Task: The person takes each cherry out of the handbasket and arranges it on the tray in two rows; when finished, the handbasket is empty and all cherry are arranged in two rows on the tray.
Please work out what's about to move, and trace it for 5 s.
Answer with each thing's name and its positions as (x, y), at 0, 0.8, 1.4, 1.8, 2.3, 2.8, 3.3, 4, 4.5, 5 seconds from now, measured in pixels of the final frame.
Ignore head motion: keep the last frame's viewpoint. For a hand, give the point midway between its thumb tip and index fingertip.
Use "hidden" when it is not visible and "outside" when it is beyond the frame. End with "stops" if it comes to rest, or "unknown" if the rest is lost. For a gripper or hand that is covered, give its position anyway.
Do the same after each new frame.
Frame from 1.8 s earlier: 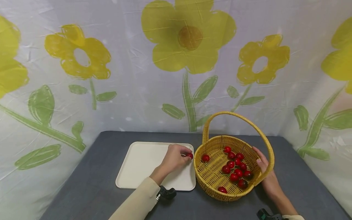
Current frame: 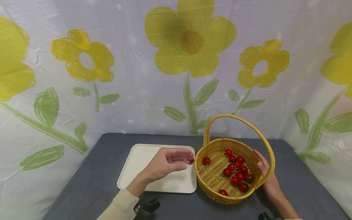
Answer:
red cherry: (223, 193) (223, 193) (226, 189) (228, 180) (211, 166) (175, 161) (170, 162) (182, 164) (183, 160) (183, 159)
left hand: (186, 158) (223, 187) (222, 190) (227, 180) (211, 165) (174, 160) (167, 161) (180, 164) (180, 159) (180, 158)

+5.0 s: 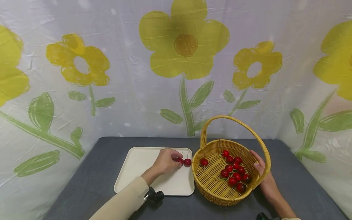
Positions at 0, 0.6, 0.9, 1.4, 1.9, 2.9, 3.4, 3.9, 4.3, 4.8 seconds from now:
red cherry: (232, 182) (232, 182) (232, 182) (232, 182) (232, 182) (232, 181) (232, 181) (229, 182) (217, 181) (193, 175)
left hand: (178, 160) (178, 160) (177, 159) (187, 156) (215, 164) (228, 183) (231, 183) (227, 182) (215, 180) (191, 175)

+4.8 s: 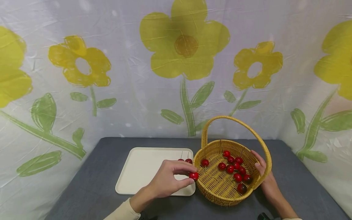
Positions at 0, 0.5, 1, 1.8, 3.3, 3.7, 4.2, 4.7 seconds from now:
red cherry: (194, 175) (171, 171) (165, 166) (172, 161) stops
left hand: (192, 175) (169, 170) (163, 166) (170, 160) (171, 156) (194, 161) (229, 175) (236, 186)

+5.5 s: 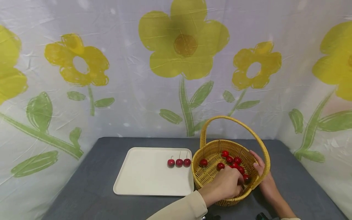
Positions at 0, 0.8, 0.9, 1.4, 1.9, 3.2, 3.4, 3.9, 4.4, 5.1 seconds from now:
dark red cherry: (241, 188) (241, 175) (241, 174) (243, 177) (191, 170) (158, 164) (160, 163) (166, 162) stops
left hand: (238, 185) (240, 173) (241, 172) (240, 174) (189, 170) (156, 163) (158, 162) (163, 161) stops

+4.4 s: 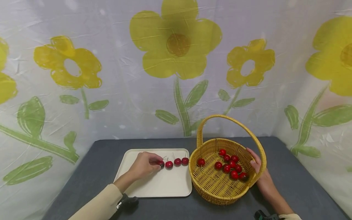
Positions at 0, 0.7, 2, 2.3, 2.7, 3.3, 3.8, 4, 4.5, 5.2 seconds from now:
left hand: (158, 163) (161, 164) (160, 157) (180, 158) (214, 166) (236, 172) (230, 179) (230, 181) (233, 179) (232, 168)

